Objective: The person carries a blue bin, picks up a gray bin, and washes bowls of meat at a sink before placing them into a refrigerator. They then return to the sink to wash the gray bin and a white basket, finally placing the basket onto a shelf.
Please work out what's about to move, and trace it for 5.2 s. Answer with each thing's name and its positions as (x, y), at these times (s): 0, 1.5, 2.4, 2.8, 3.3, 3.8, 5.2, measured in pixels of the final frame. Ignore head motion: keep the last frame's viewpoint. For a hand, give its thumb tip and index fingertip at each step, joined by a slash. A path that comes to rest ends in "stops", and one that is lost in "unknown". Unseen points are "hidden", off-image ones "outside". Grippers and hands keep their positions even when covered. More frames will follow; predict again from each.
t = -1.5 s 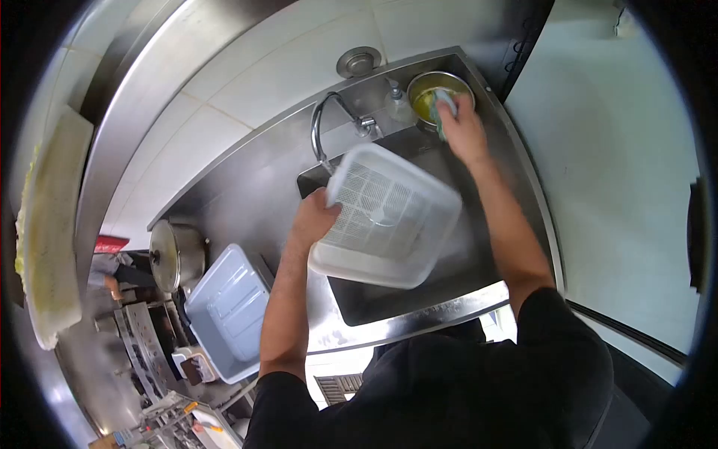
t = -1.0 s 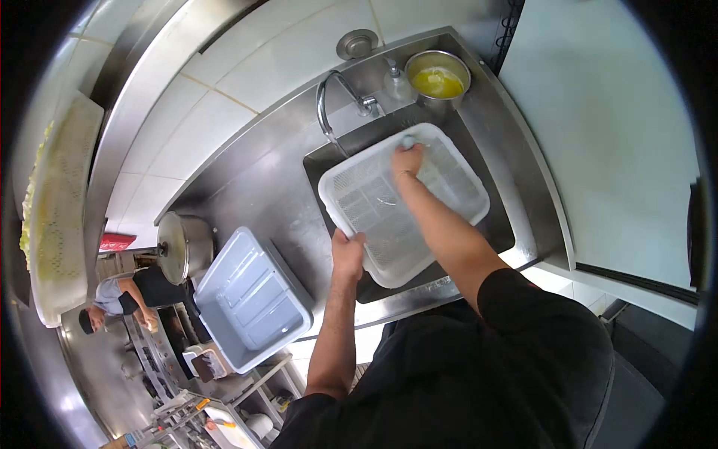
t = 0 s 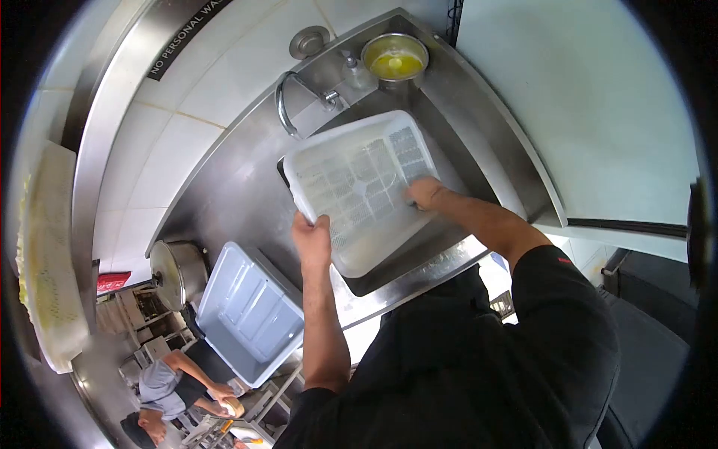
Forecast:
white perforated plastic basket: (361, 189) (387, 173) (385, 190) (378, 186) (364, 207) (345, 231) (341, 172)
green and white sponge: (409, 199) hidden (374, 120) (388, 225) (355, 182) (327, 147) (361, 71)
left hand: (324, 216)/(320, 206) (341, 185)/(352, 179) (373, 174)/(378, 166) (339, 191)/(349, 182) (316, 248)/(328, 235) (325, 260)/(323, 249) (287, 154)/(301, 154)
right hand: (415, 202)/(407, 194) (363, 198)/(356, 196) (389, 140)/(382, 117) (410, 254)/(389, 239) (434, 155)/(426, 159) (334, 157)/(332, 150) (359, 75)/(358, 64)

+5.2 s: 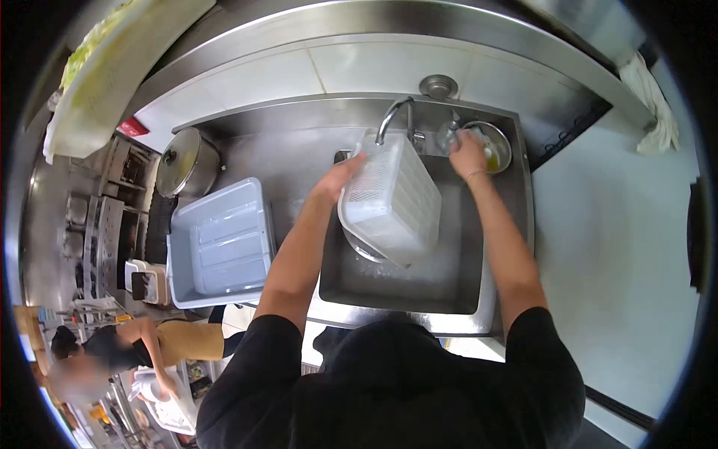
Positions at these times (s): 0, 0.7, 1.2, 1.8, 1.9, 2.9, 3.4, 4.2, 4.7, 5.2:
white perforated plastic basket: (390, 200) (377, 197) (379, 201) (404, 207) (408, 215) (385, 207) (375, 224) (425, 184) (433, 215) (419, 211)
green and white sponge: (455, 138) (479, 154) stops
left hand: (366, 155)/(371, 163) (367, 144)/(361, 149) (388, 154)/(382, 150) (387, 144)/(388, 150) (388, 148)/(391, 158) (383, 154)/(388, 158) (386, 147)/(393, 153) (367, 148)/(374, 161) (393, 168)/(402, 184) (380, 185)/(390, 199)
right hand: (454, 141)/(460, 133) (348, 179)/(348, 161) (394, 152)/(410, 151) (452, 174)/(447, 187) (459, 184)/(453, 195) (436, 173)/(421, 175) (393, 143)/(379, 148) (506, 198)/(494, 177) (512, 257)/(501, 233) (436, 268)/(431, 270)

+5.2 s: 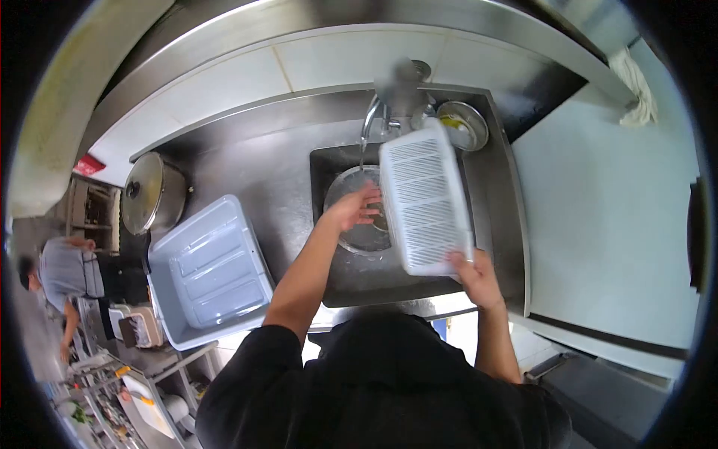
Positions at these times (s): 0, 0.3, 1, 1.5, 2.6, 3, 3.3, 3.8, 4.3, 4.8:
white perforated plastic basket: (425, 202) (391, 209) (319, 189) (335, 187) (333, 192) (317, 210) (311, 227) (367, 256) (423, 324) (475, 406)
left hand: (369, 180)/(378, 192) (364, 207)/(334, 203) (287, 212)/(265, 188) (291, 213)/(279, 195) (299, 225)/(271, 200) (293, 259)/(247, 239) (292, 286)/(233, 258) (316, 316)/(296, 269) (341, 339)/(339, 317) (399, 420)/(418, 421)
right hand: (454, 256)/(446, 258) (363, 266)/(366, 258) (334, 145)/(322, 148) (344, 153)/(334, 151) (352, 148)/(348, 147) (388, 128)/(391, 125) (390, 129)/(388, 134) (439, 217)/(437, 182) (459, 318)/(468, 300) (501, 389)/(538, 386)

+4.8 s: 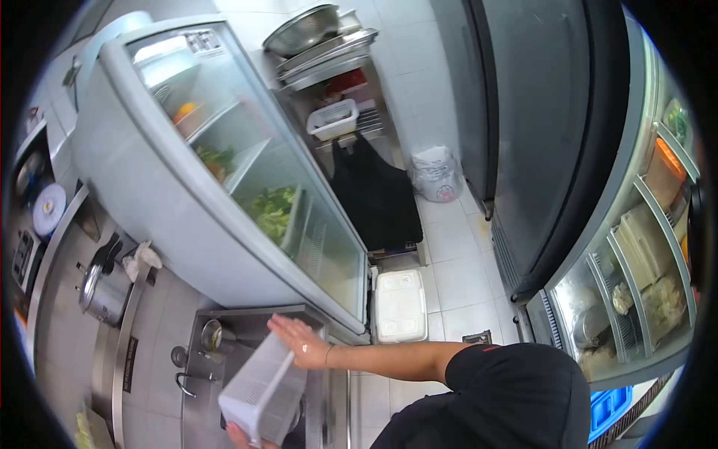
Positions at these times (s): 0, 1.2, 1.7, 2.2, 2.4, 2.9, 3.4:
white perforated plastic basket: (269, 384) (470, 125) (438, 83) (409, 36) (402, 31) (390, 28) hidden
left hand: (260, 438)/(232, 425) (394, 161)/(392, 159) (368, 60)/(363, 52) (362, 33)/(363, 26) (368, 23)/(373, 17) (376, 12)/(392, 9) unknown
right hand: (287, 354)/(274, 324) (491, 162)/(486, 165) (463, 112)/(458, 115) (428, 60)/(424, 61) (420, 52)/(416, 53) (407, 46)/(400, 47) unknown

